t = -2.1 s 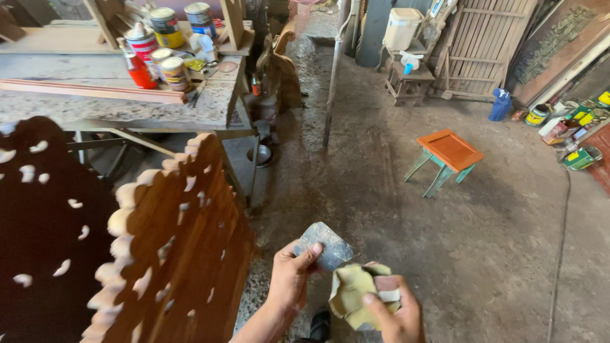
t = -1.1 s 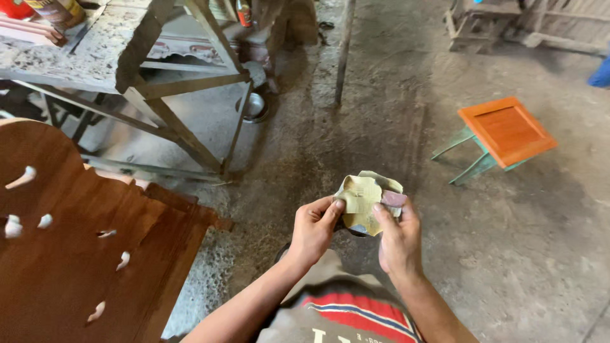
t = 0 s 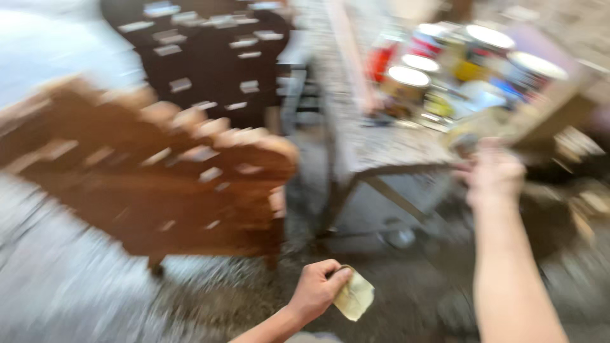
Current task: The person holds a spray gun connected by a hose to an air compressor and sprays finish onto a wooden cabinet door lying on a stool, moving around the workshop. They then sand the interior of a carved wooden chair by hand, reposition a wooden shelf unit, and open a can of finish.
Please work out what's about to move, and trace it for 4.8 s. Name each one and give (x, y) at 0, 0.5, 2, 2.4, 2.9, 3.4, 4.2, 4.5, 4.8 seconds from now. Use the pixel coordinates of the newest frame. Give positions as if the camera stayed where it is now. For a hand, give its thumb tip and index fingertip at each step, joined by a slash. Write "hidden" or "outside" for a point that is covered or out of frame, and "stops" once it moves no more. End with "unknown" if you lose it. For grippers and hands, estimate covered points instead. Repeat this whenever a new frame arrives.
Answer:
folded grey and yellow sandpaper: (354, 295) outside outside hidden hidden hidden hidden hidden outside
left hand: (347, 274)/(345, 284) outside outside unknown
right hand: (488, 141)/(478, 151) outside/(273, 332) outside outside unknown

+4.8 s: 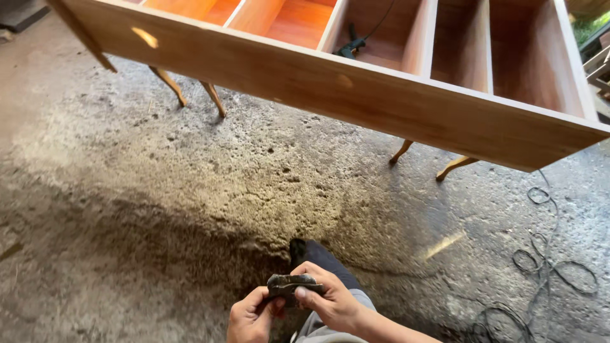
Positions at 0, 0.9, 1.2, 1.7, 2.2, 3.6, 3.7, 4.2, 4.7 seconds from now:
folded grey and yellow sandpaper: (291, 286) (247, 99) (314, 56) (225, 59) (251, 59) (192, 89) (174, 84) (164, 80) (193, 93)
left hand: (277, 300)/(282, 297) (236, 108)/(240, 107) (205, 61)/(209, 59) (183, 31)/(183, 26) (181, 33)/(183, 25) (182, 49)/(200, 34) (181, 49)/(200, 35) (186, 53)/(203, 39) (184, 48)/(200, 37)
right hand: (297, 293)/(292, 293) (257, 92)/(249, 96) (315, 69)/(313, 52) (227, 68)/(229, 57) (243, 65)/(250, 54) (181, 82)/(192, 88) (171, 80)/(181, 85) (167, 79)/(178, 82) (191, 92)/(201, 95)

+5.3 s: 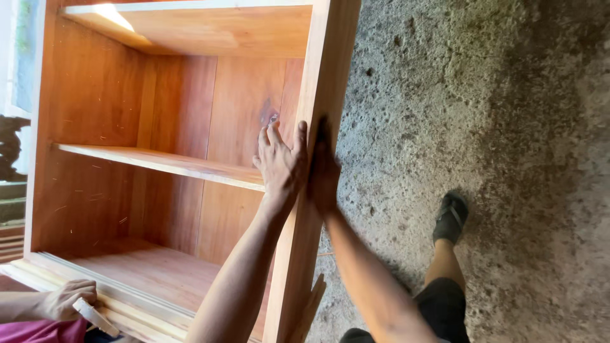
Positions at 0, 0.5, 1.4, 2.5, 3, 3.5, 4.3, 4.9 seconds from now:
folded grey and yellow sandpaper: (323, 131) (327, 109) (312, 10) (289, 200) (280, 261) (364, 188) outside outside
left hand: (302, 126)/(274, 121) (297, 118)/(277, 111) (291, 127)/(265, 117) outside (288, 303)/(243, 285) (379, 192)/(364, 201) outside outside
right hand: (322, 151)/(326, 135) (319, 118)/(317, 122) (319, 21)/(298, 15) (305, 195)/(284, 195) (293, 263)/(282, 256) (362, 198)/(366, 178) outside outside

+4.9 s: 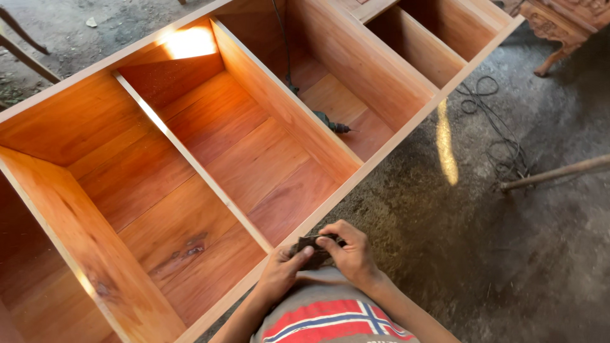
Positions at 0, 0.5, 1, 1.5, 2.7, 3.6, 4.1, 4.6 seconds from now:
folded grey and yellow sandpaper: (315, 248) (339, 220) (296, 221) (249, 274) (274, 205) (273, 210) (277, 210) (286, 203)
left hand: (309, 250)/(320, 250) (329, 221)/(336, 216) (300, 224)/(290, 208) (258, 293)/(256, 266) (282, 207)/(273, 202) (279, 211)/(272, 210) (281, 208)/(275, 208) (291, 204)/(284, 199)
right hand: (319, 240)/(324, 234) (348, 204)/(346, 194) (345, 145)/(347, 130) (349, 155)/(349, 147) (351, 155)/(355, 158) (351, 153)/(353, 155) (352, 152)/(354, 155) (355, 150)/(359, 151)

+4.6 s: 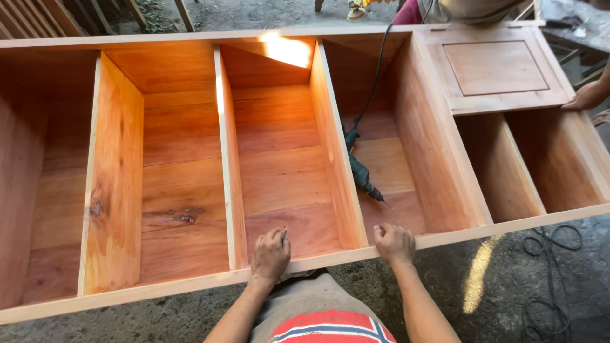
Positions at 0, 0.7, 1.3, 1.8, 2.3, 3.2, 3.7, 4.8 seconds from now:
folded grey and yellow sandpaper: (283, 235) (295, 247) (296, 249) (264, 232) (234, 180) (225, 143) (181, 247) (203, 237)
left hand: (286, 239)/(284, 231) (296, 249)/(297, 243) (298, 254)/(299, 250) (269, 249)/(268, 232) (239, 187)/(234, 172) (236, 151)/(228, 142) (183, 242)/(188, 243) (206, 244)/(205, 236)
right hand: (376, 227)/(380, 229) (356, 237)/(377, 223) (361, 239)/(379, 223) (363, 237)/(380, 226) (349, 183)/(367, 183) (358, 196)/(370, 197) (358, 191)/(370, 188) (362, 206)/(385, 195)

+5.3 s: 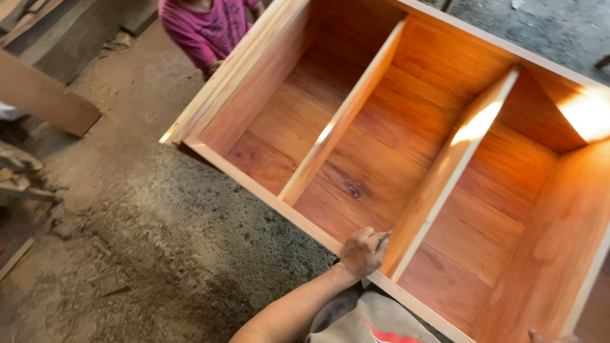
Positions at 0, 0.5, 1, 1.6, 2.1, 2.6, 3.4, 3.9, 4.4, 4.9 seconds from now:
folded grey and yellow sandpaper: (383, 239) (378, 259) outside outside outside outside outside outside outside hidden
left hand: (386, 240)/(385, 236) (379, 256)/(382, 250) outside outside outside outside outside outside outside unknown

